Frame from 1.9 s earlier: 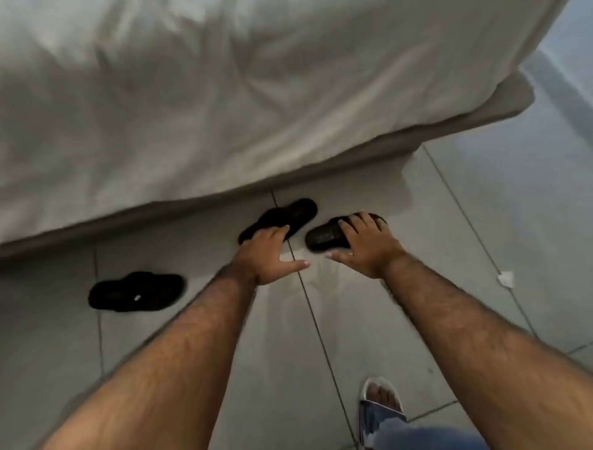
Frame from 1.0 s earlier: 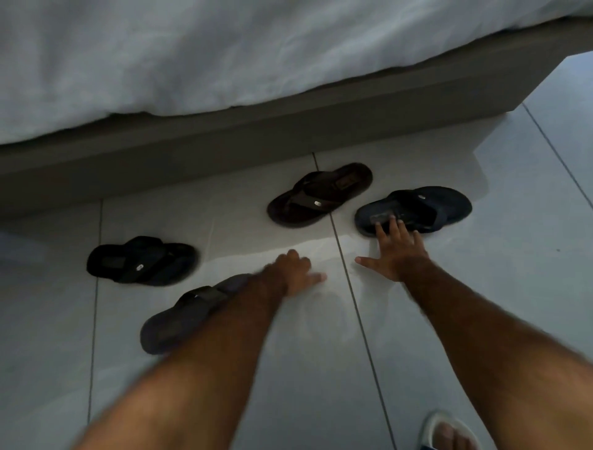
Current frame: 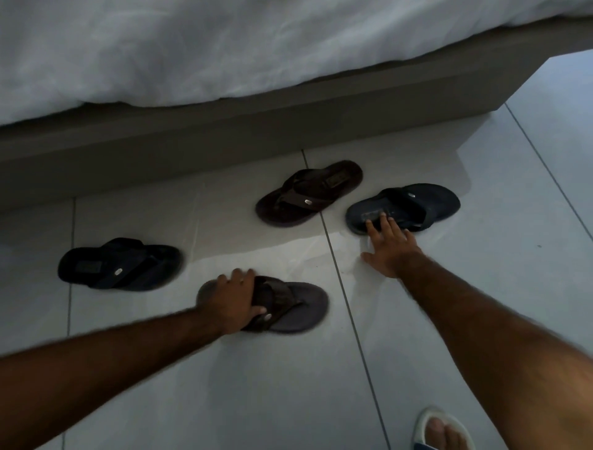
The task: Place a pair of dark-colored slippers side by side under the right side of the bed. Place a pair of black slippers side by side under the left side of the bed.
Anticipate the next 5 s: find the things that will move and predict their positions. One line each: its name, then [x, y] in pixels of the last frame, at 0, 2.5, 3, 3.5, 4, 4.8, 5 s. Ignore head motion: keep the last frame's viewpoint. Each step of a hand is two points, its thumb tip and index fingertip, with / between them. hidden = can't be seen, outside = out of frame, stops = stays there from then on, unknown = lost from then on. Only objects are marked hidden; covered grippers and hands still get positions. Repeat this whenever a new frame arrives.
brown flip-flop slipper: [264, 304] [381, 292] [350, 283] [352, 286] [358, 295] [337, 219] [339, 218]
brown flip-flop slipper: [309, 193] [324, 192] [342, 189] [356, 187] [384, 192] [405, 201] [389, 200]
black flip-flop slipper: [403, 210] [241, 268] stops
left hand: [267, 306]/[252, 269] [318, 223]/[317, 189] [336, 183]/[329, 176] [337, 206]/[326, 201] [363, 309]/[347, 290] [357, 230]/[328, 197] [359, 232]/[330, 197]
right hand: [361, 253]/[369, 218] [368, 313]/[373, 267] [341, 309]/[339, 262] [377, 231]/[382, 210] [370, 213]/[384, 200] [392, 220]/[400, 207] [397, 218]/[389, 199]

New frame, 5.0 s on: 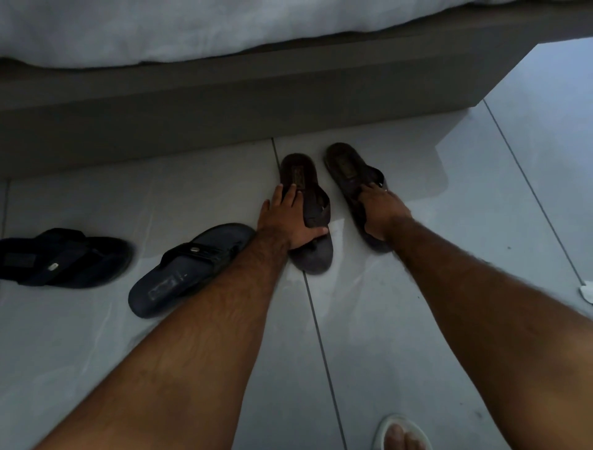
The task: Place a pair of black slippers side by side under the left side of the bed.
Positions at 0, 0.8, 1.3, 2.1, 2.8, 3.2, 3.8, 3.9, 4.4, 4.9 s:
brown flip-flop slipper: [307, 213] [325, 200] [329, 184] [341, 217] stops
brown flip-flop slipper: [361, 196] [363, 186] [369, 175] [382, 207] stops
black flip-flop slipper: [192, 268] [192, 268] [192, 268] [192, 268] [192, 268] [188, 260] [203, 231] [201, 230] [179, 242] [161, 214]
black flip-flop slipper: [58, 259] [58, 259] [58, 259] [58, 259] [58, 259] [58, 268] [115, 269] [135, 266] [133, 265] [121, 218]
left hand: [327, 228]/[298, 189] [334, 237]/[318, 190] [339, 220]/[324, 174] [352, 257]/[338, 207] [210, 189]/[185, 171] [107, 250]/[78, 243] [147, 275]/[125, 267] [166, 279]/[145, 268] [154, 279]/[127, 264] [131, 241]/[123, 209]
right hand: [367, 215]/[361, 194] [358, 223]/[366, 188] [363, 203]/[367, 169] [378, 240]/[380, 203] [256, 241]/[246, 206] [209, 264]/[202, 238] [211, 266]/[210, 223] [213, 272]/[205, 227] [197, 282]/[188, 231] [169, 250]/[172, 200]

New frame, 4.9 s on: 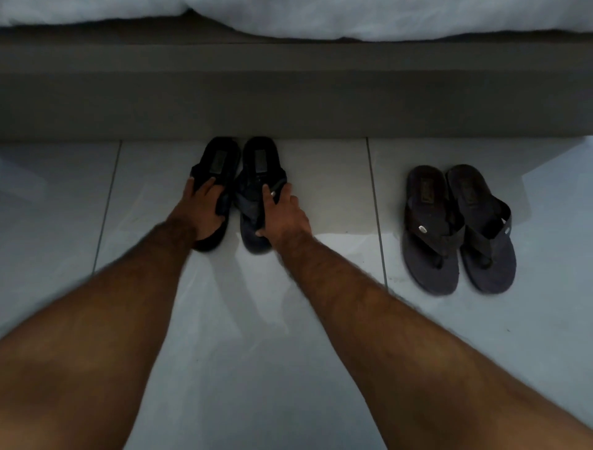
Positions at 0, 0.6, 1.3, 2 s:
black flip-flop slipper: [260, 194] [255, 217] [256, 232] [256, 233]
black flip-flop slipper: [213, 192] [208, 210] [206, 232] [206, 232]
left hand: [221, 216]/[218, 184] [214, 242]/[219, 200] [210, 269]/[217, 223] [211, 272]/[218, 226]
right hand: [258, 231]/[269, 183] [254, 256]/[263, 205] [256, 271]/[262, 219] [256, 270]/[263, 220]

